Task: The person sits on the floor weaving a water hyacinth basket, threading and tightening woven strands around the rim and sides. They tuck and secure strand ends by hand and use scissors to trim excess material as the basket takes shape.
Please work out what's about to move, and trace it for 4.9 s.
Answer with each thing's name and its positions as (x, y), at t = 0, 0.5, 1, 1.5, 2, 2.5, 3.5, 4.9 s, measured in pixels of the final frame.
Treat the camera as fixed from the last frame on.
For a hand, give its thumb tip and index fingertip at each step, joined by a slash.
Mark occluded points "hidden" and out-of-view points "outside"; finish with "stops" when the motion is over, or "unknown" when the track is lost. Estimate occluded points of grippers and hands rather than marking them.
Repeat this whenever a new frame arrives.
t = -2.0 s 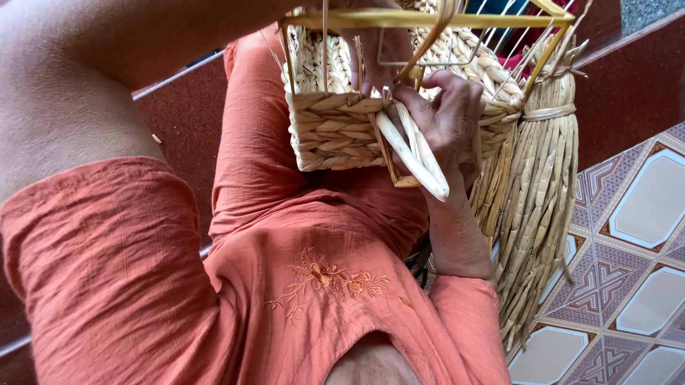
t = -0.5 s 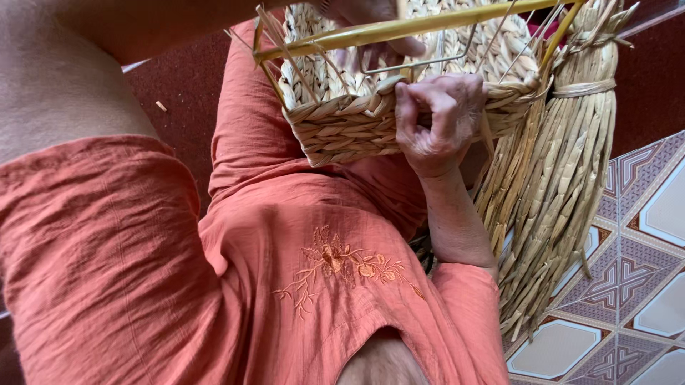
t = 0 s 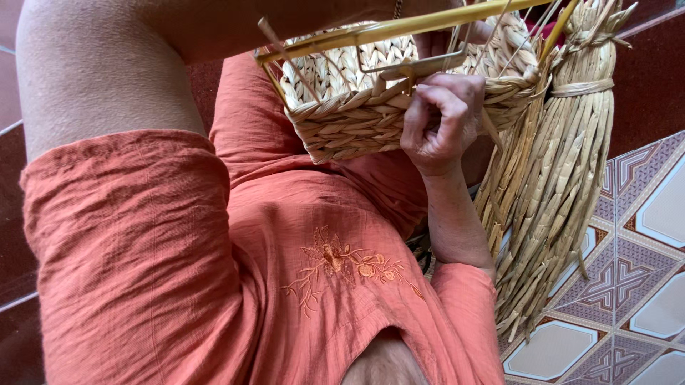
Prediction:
woven water hyacinth basket: (407, 83) (403, 73) (360, 88) (352, 95) (361, 80) (357, 86) (344, 80) (359, 83)
long dried water hyacinth strand: (423, 67) (409, 56) (382, 70) (380, 88) (409, 67) (406, 82) (401, 120) (444, 185)
right hand: (424, 90)/(426, 92) (523, 92)/(519, 81) (447, 150)/(453, 157) (429, 128)/(436, 121) (428, 76)/(440, 62) (421, 94)/(421, 88) (411, 79)/(421, 74) (443, 198)/(467, 211)

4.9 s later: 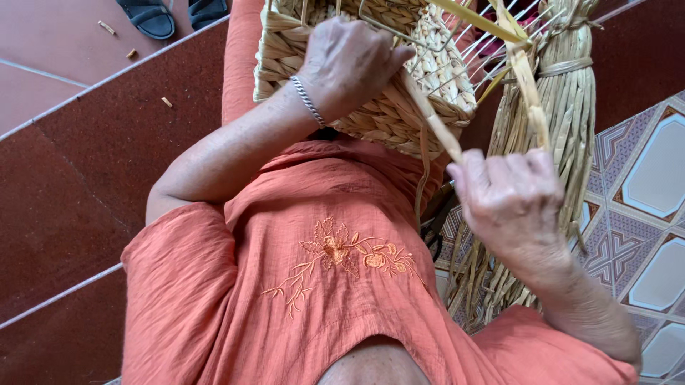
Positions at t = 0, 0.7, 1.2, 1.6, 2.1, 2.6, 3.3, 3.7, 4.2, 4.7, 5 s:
woven water hyacinth basket: (366, 66) (360, 73) (360, 75) (365, 76) (363, 74) (370, 63) (362, 76) (354, 82) stops
long dried water hyacinth strand: (455, 150) (490, 171) (465, 136) (472, 134) (487, 142) (499, 135) (505, 137) (480, 142) (460, 154) (426, 157) (445, 158)
left hand: (408, 50)/(364, 71) (401, 41)/(365, 58) (260, 27)/(260, 25) (371, 76)/(386, 60) (387, 116)/(393, 100) (377, 80)/(379, 55) (395, 107)/(410, 79) (375, 99)/(379, 95) (388, 73)/(400, 58) (385, 70)/(396, 50) (396, 79)/(403, 71)
right hand: (456, 161)/(479, 172) (515, 204)/(535, 210) (507, 168)/(530, 149) (404, 125)/(425, 122) (426, 133)/(414, 127) (411, 52)/(419, 61) (427, 102)/(433, 90) (437, 96)/(449, 105) (431, 126)/(447, 136) (414, 150)/(425, 147) (435, 173)/(450, 147)

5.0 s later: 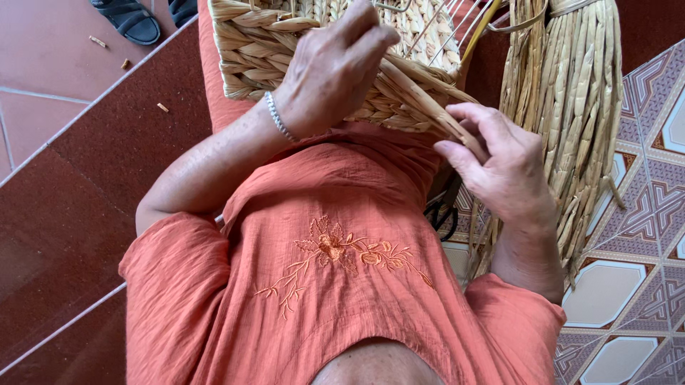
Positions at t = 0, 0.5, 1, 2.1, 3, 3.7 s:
woven water hyacinth basket: (337, 56) (338, 54) (336, 55) (327, 54) (326, 63) (323, 61)
long dried water hyacinth strand: (449, 126) (511, 12) (483, 5) (495, 75) (476, 126) (463, 117)
left hand: (383, 46)/(390, 35) (390, 60)/(392, 36) (386, 48)/(391, 26) (390, 66)/(397, 54) (400, 54)/outside (373, 86)/(404, 63)
right hand: (440, 144)/(453, 113) (414, 141)/(412, 136) (447, 28)/(446, 17) (419, 77)/(462, 44) (495, 131)/(497, 139) (443, 166)/(440, 161)

